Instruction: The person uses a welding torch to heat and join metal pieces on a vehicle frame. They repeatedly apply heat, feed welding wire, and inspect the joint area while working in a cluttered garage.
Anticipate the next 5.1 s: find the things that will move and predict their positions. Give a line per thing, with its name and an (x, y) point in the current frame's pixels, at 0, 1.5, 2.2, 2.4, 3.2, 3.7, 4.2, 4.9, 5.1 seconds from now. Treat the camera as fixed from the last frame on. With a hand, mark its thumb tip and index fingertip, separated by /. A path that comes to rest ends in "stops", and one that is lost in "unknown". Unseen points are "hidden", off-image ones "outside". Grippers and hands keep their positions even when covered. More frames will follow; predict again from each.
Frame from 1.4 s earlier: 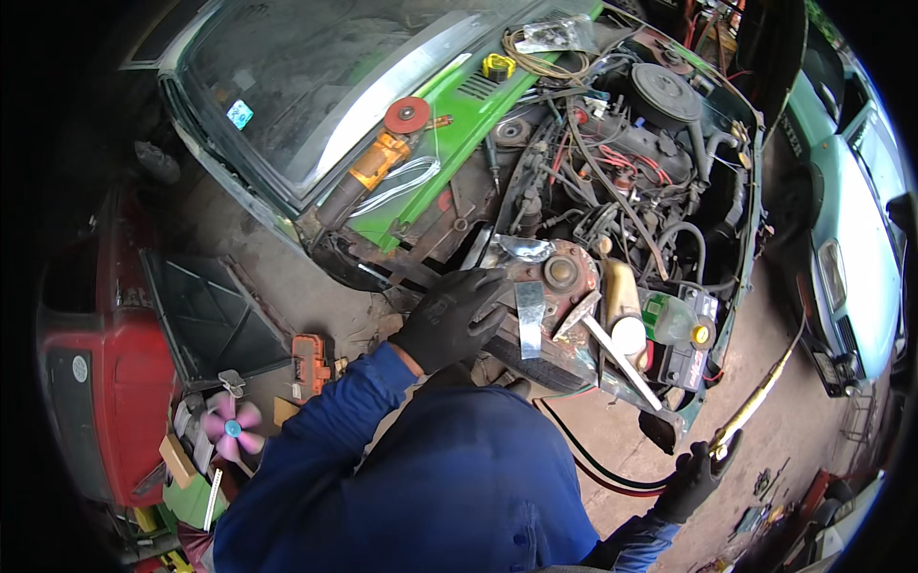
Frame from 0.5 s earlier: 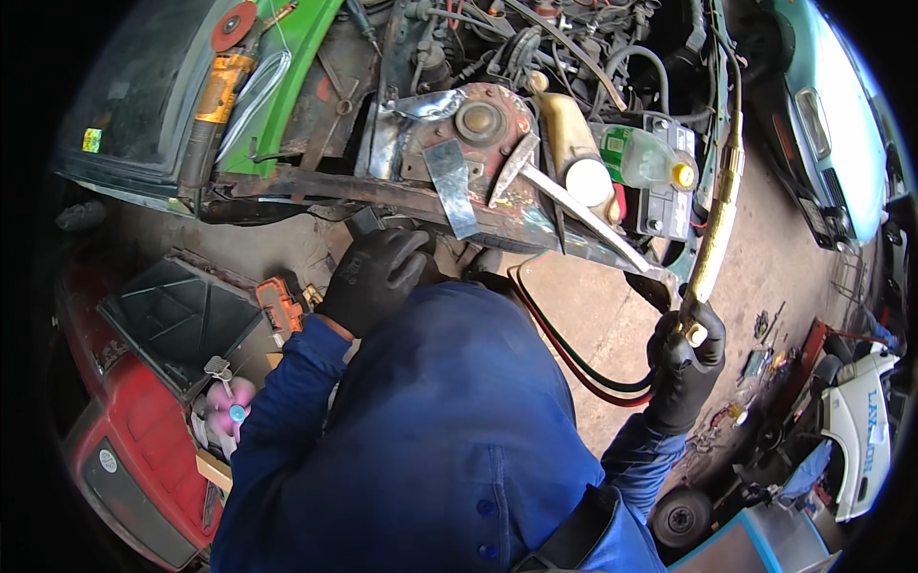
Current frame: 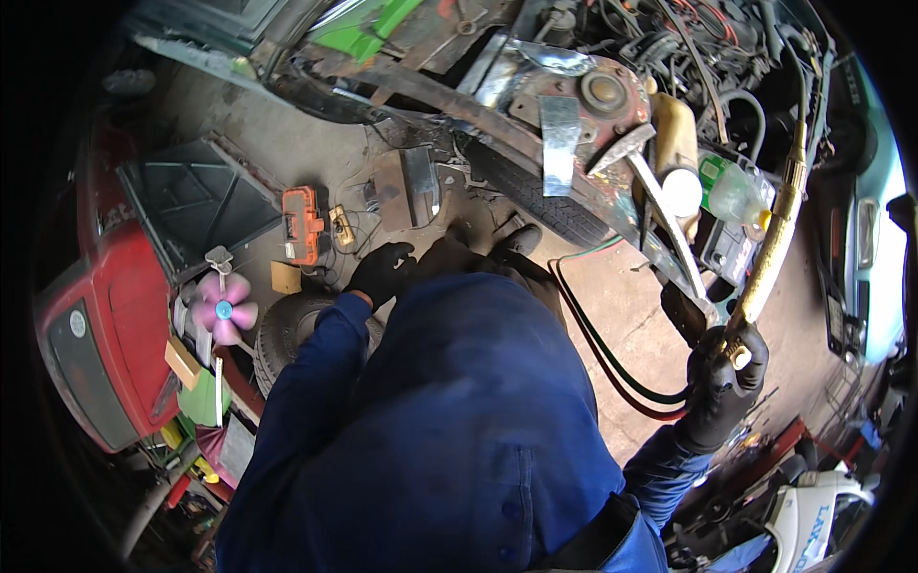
brass welding torch: (775, 241) (479, 302) (575, 275) (587, 291) (574, 292) (557, 310) (520, 352) (530, 308) (519, 301)
small red-orange lighter: outside outside outside hidden hidden hidden (417, 241) (532, 81) (529, 78)
left hand: (411, 262)/(409, 251) (377, 329)/(377, 325) outside outside outside (495, 230)/(548, 211) (431, 246)/(461, 249) (556, 65)/(582, 89) (558, 46)/(580, 96)
right hand: (720, 355)/(735, 329) (492, 373)/(500, 351) (568, 344)/(579, 326) (568, 352)/(581, 336) (548, 357)/(561, 344) (526, 378)/(543, 363) (433, 467)/(470, 449) (412, 408)/(455, 390) (407, 403)/(448, 378)

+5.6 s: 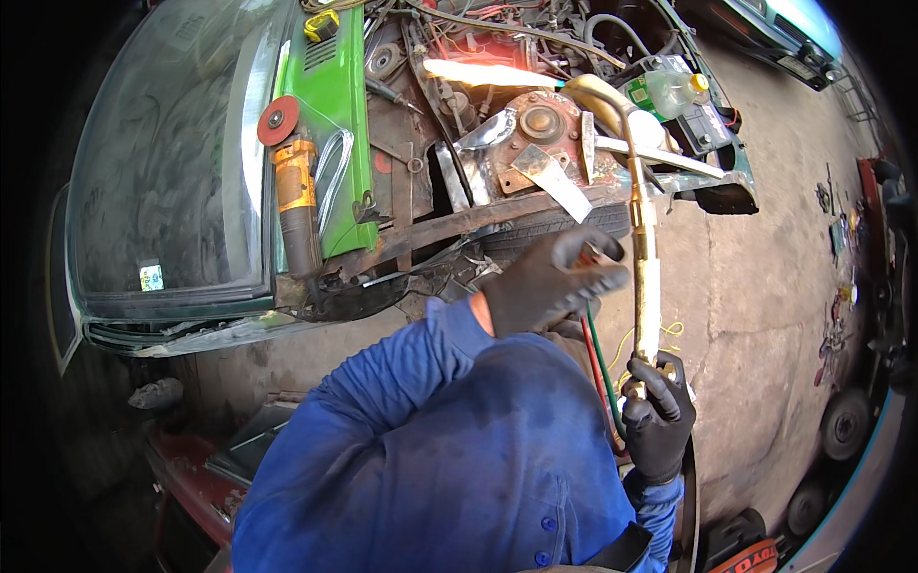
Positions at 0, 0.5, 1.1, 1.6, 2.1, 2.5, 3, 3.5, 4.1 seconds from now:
brass welding torch: (647, 279) (646, 255) (672, 263) (680, 267) (675, 267) (671, 270) (657, 272) (651, 270) (562, 269)
small red-orange lighter: (590, 258) (620, 259) (624, 281) (637, 378) (622, 380) (616, 387) (603, 385) (593, 380) (503, 255)
left hand: (621, 274)/(614, 264) (654, 279)/(642, 280) (662, 314)/(644, 278) (629, 394)/(667, 361) (628, 395)/(666, 360) (625, 398)/(660, 362) (621, 400)/(643, 365) (619, 401)/(639, 362) (520, 247)/(529, 220)
right hand: (618, 414)/(632, 368) (650, 389)/(674, 329) (674, 366)/(655, 352) (679, 370)/(662, 350) (675, 371)/(658, 350) (672, 374)/(654, 352) (661, 372)/(644, 353) (655, 371)/(641, 353) (581, 356)/(587, 339)

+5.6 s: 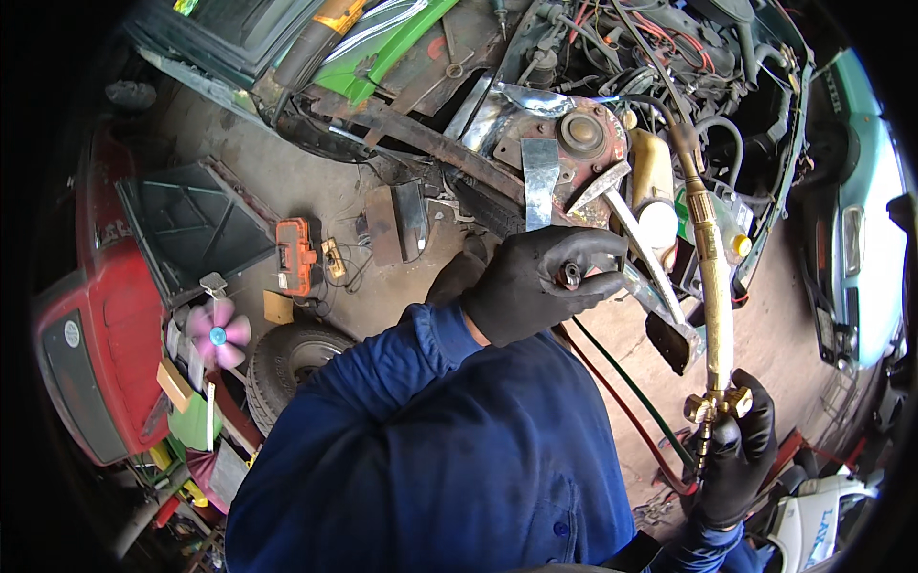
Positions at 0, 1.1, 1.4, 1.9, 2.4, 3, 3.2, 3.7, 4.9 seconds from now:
brass welding torch: (711, 258) (633, 106) (618, 106) (630, 96) (610, 85) (606, 89) (602, 88) stops
small red-orange lighter: (569, 275) (560, 168) (559, 166) (565, 160) (559, 166) (556, 165) (557, 165) (548, 162) (545, 162)
left hand: (609, 286)/(619, 247) (589, 156)/(556, 89) (584, 149)/(553, 92) (588, 149)/(550, 85) (588, 155)/(537, 80) (582, 155)/(534, 88) (582, 155)/(535, 88) (577, 148)/(525, 83) (573, 149)/(525, 83)
right hand: (726, 418)/(734, 381) (777, 207)/(763, 131) (766, 193)/(736, 124) (777, 186)/(761, 104) (790, 158)/(748, 84) (772, 157)/(728, 76) (764, 154)/(717, 72) (775, 144)/(719, 65) (782, 140)/(713, 56)

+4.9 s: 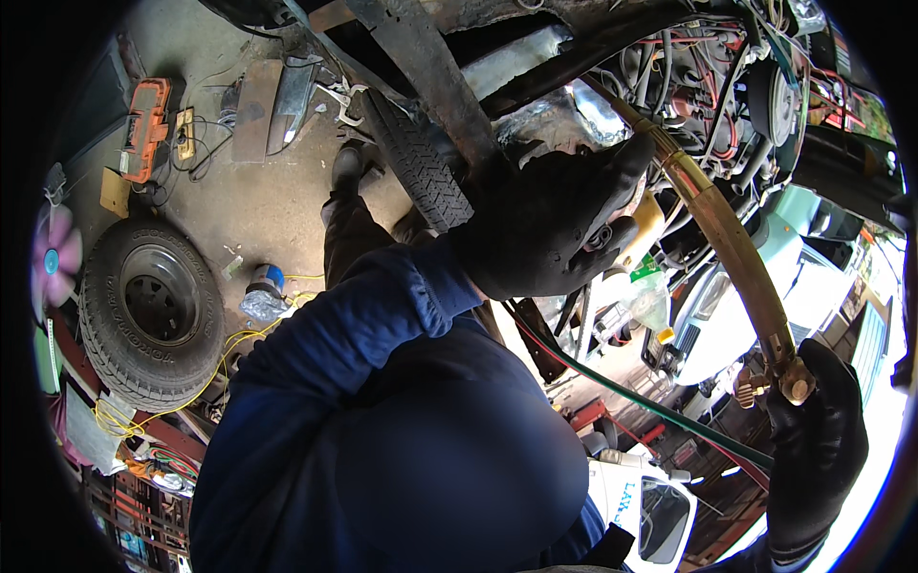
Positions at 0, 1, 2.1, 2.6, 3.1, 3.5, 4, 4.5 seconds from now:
right hand: (783, 411)/(811, 346) (806, 404)/(815, 339) (784, 417)/(808, 355) (786, 414)/(813, 352) (790, 417)/(809, 356) (787, 414)/(813, 349) (784, 414)/(811, 356) (795, 419)/(817, 356)

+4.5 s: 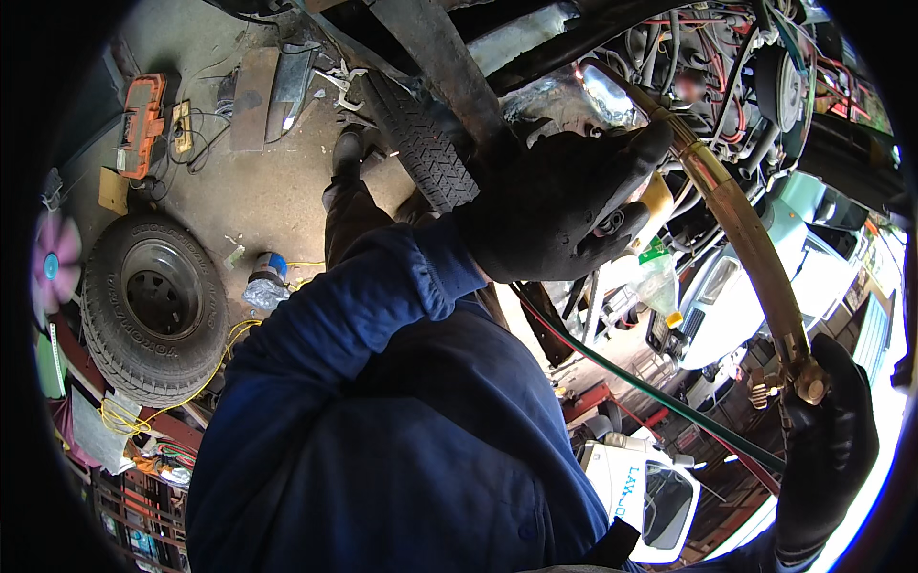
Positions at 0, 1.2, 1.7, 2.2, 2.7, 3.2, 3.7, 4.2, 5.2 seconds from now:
brass welding torch: (744, 229) (743, 232) (744, 233) (745, 235) (744, 237) (745, 237) (746, 237) (744, 239) (674, 292)
small red-orange lighter: (611, 222) (609, 224) (609, 223) (610, 224) (609, 226) (608, 226) (608, 228) (608, 228) (583, 217)
left hand: (638, 227)/(673, 127) (638, 229)/(675, 127) (635, 227)/(668, 141) (634, 229)/(669, 135) (634, 227)/(676, 135) (636, 226)/(679, 138) (637, 229)/(680, 136) (636, 222)/(679, 145) (590, 226)/(644, 186)
right hand: (805, 410)/(828, 346) (796, 413)/(822, 351) (792, 417)/(822, 354) (795, 416)/(822, 353) (795, 417)/(821, 353) (793, 420)/(822, 356) (805, 418)/(821, 360) (799, 419)/(824, 357) (671, 419)/(700, 388)

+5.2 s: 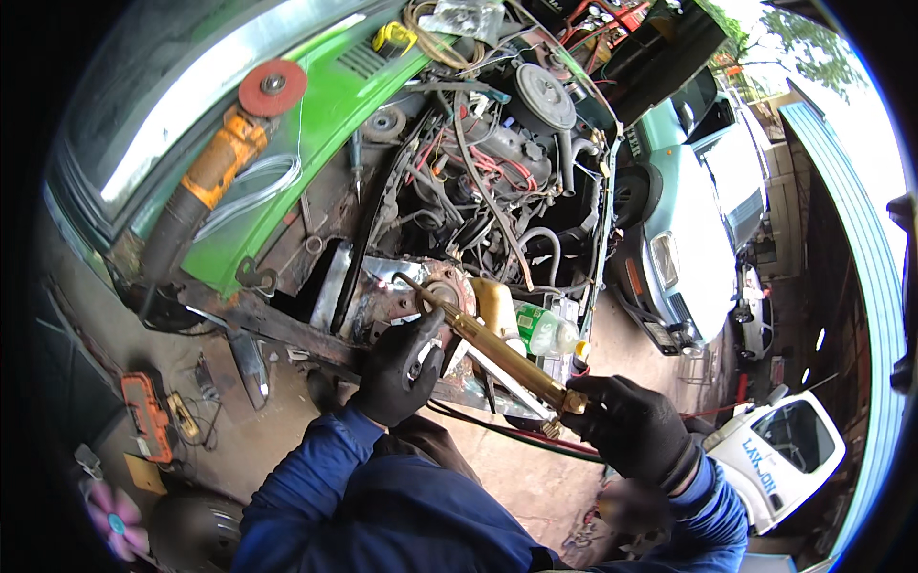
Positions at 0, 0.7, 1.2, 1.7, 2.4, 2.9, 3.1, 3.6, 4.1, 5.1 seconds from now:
brass welding torch: (499, 352) (547, 447) (528, 481) (417, 447) (365, 411) (422, 423) (432, 427) (515, 445) (533, 454) (498, 453)
small red-orange lighter: (423, 357) (413, 476) (379, 485) (325, 417) (318, 387) (311, 353) (309, 354) (320, 333) (314, 328) (311, 316)
left hand: (436, 356)/(439, 314) (432, 469)/(450, 443) (399, 479)/(422, 457) (345, 409)/(373, 387) (345, 383)/(380, 367) (341, 357)/(371, 336) (340, 354)/(370, 335) (344, 333)/(363, 312) (348, 323)/(364, 303) (342, 320)/(352, 298)
right hand: (567, 422)/(573, 387) (547, 522)/(550, 507) (507, 553)/(504, 539) (400, 526)/(401, 514) (346, 502)/(354, 486) (398, 509)/(394, 498) (412, 513)/(409, 502) (472, 531)/(487, 518) (486, 532)/(503, 525) (475, 537)/(467, 522)

